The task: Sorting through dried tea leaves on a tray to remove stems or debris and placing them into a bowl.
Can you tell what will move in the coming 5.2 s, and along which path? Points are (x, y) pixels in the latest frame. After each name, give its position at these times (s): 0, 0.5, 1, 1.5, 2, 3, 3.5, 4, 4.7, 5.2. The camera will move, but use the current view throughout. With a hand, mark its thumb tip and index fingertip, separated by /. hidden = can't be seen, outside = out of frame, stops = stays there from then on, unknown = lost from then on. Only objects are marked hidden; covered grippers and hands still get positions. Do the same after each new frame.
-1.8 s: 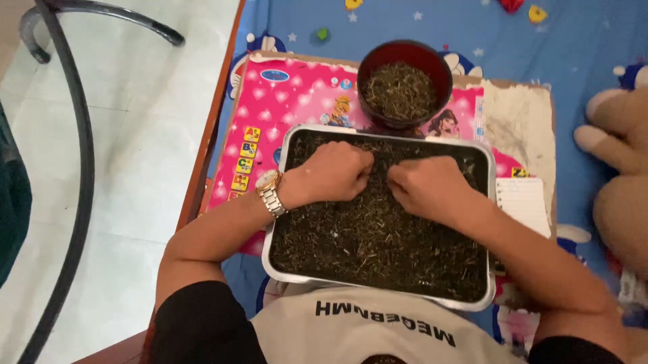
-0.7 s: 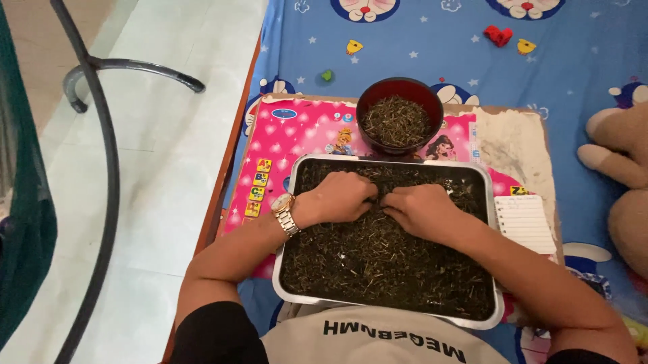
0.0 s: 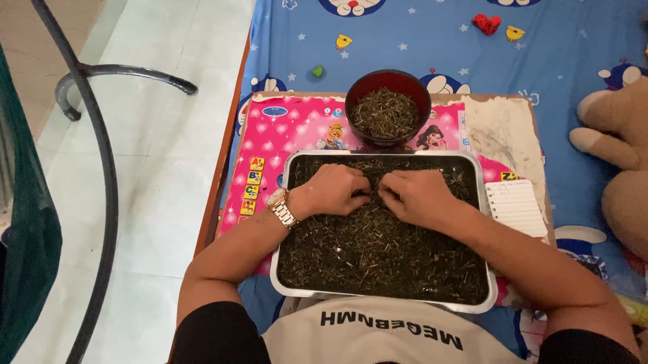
left hand: (365, 195)/(367, 191) (364, 190)/(363, 185) (364, 188)/(363, 184) (366, 173)/(367, 170) (396, 146)/(395, 140) (378, 188)/(379, 180) (378, 182)/(382, 173) (370, 151)/(374, 148) (355, 167)/(359, 166) (358, 167)/(360, 166)
right hand: (383, 190)/(387, 192) (381, 161)/(377, 145) (390, 183)/(389, 173) (385, 202)/(388, 193) (388, 199)/(392, 196) (383, 184)/(385, 184) (385, 180)/(384, 185) (404, 160)/(403, 160) (409, 177)/(404, 168) (399, 180)/(401, 184)

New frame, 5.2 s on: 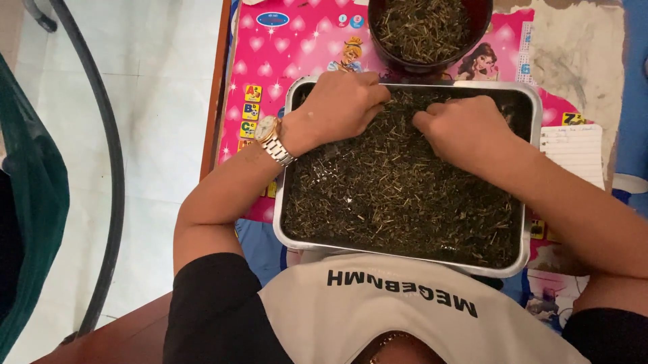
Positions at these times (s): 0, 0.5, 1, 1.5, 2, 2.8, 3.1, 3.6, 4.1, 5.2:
left hand: (377, 105)/(380, 103) (370, 130)/(368, 125) (383, 119)/(361, 135) (398, 100)/(401, 105) (390, 102)/(394, 106) (385, 155)/(384, 157) (392, 57)/(393, 70) (374, 111)/(377, 114) (389, 134)/(385, 131) unknown
right hand: (428, 122)/(430, 127) (430, 139)/(436, 132) (448, 49)/(444, 16) (442, 112)/(436, 104) (446, 107)/(448, 109) (423, 143)/(425, 138) (447, 81)/(447, 79) (437, 119)/(429, 111) (422, 123)/(419, 122) (437, 64)/(434, 43)

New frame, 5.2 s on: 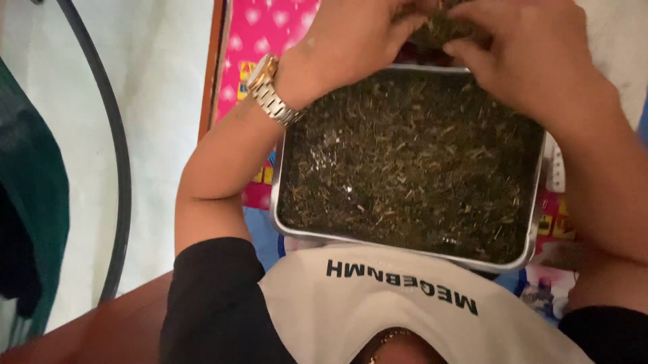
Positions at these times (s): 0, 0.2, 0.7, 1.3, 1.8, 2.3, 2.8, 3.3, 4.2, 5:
right hand: (456, 50)/(454, 26) (455, 125)/(448, 118) (450, 125)/(453, 122) (454, 131)/(452, 124) (436, 151)/(434, 149) (438, 141)/(434, 136) (460, 34)/outside (443, 195)/(438, 136) (452, 106)/(451, 76) (431, 147)/(433, 124)

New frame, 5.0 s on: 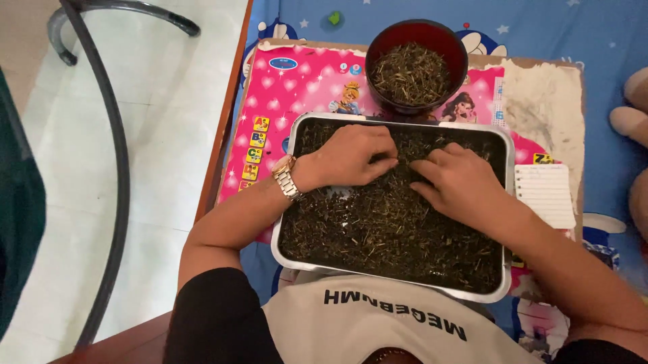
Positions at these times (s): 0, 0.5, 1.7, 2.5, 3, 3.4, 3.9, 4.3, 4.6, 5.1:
left hand: (394, 158)/(390, 156) (435, 78)/(424, 66) (432, 122)/(419, 121) (371, 189)/(370, 182) (373, 191)/(376, 185) (379, 181)/(375, 176) (382, 175)/(375, 174) (379, 190)/(374, 182) (374, 185)/(372, 184) (374, 195)/(373, 188)
right hand: (414, 185)/(414, 166) (414, 181)/(415, 171) (376, 136)/(379, 95) (414, 197)/(416, 195) (411, 195)/(417, 198) (413, 189)/(417, 192) (409, 194)/(411, 195) (412, 191)/(410, 189) (415, 190)/(412, 190) (421, 190)/(409, 188)

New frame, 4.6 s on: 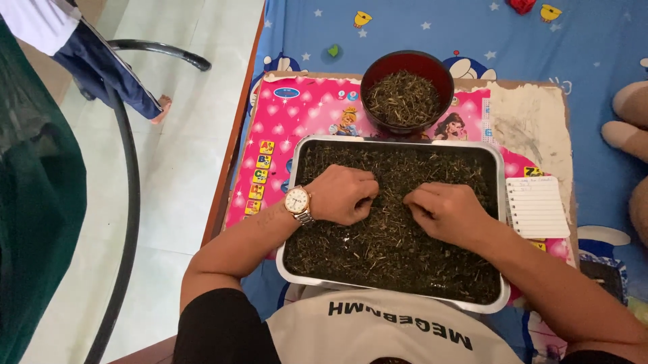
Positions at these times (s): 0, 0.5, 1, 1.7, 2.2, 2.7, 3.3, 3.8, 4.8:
left hand: (371, 199)/(369, 198) (372, 209)/(370, 202) (372, 208)/(371, 205) (391, 104)/(388, 107) (366, 192)/(368, 186) (366, 202)/(364, 199) (370, 200)/(369, 196) (378, 174)/(371, 175) (375, 192)/(369, 192)
right hand: (410, 203)/(407, 203) (415, 202)/(404, 201) (416, 203)/(403, 204) (419, 196)/(407, 194) (392, 178)/(390, 157) (395, 209)/(400, 206) (395, 206)/(404, 198) (393, 209)/(398, 207) (406, 181)/(405, 180)

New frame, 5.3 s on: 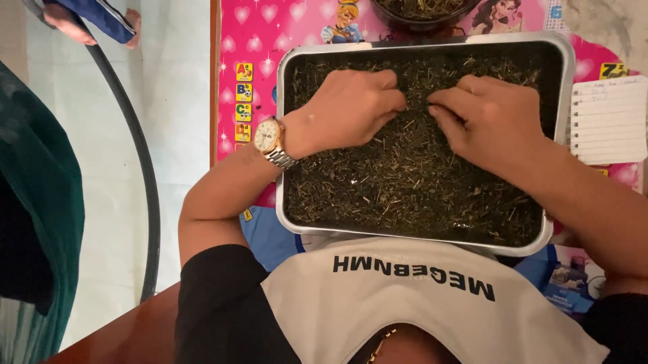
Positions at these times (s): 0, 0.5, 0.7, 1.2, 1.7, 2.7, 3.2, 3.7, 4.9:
loose dried tea leaves and stems: (417, 145) (417, 145) (417, 145) (417, 145) (417, 145) (417, 145) (410, 149) (407, 155) (405, 156)
left hand: (394, 110)/(392, 111) (397, 104)/(380, 105) (389, 89)/(380, 86) (392, 45)/(398, 64) (371, 139)/(378, 136) (408, 13)/outside (346, 155)/(352, 86) (401, 134)/(419, 95) (391, 108)/(385, 108)
right hand: (433, 103)/(431, 101) (433, 103)/(430, 100) (427, 112)/(426, 105) (424, 119)/(423, 112) (416, 121)/(416, 122) (451, 39)/(455, 35) (446, 142)/(462, 80) (430, 119)/(414, 79) (423, 121)/(428, 119)

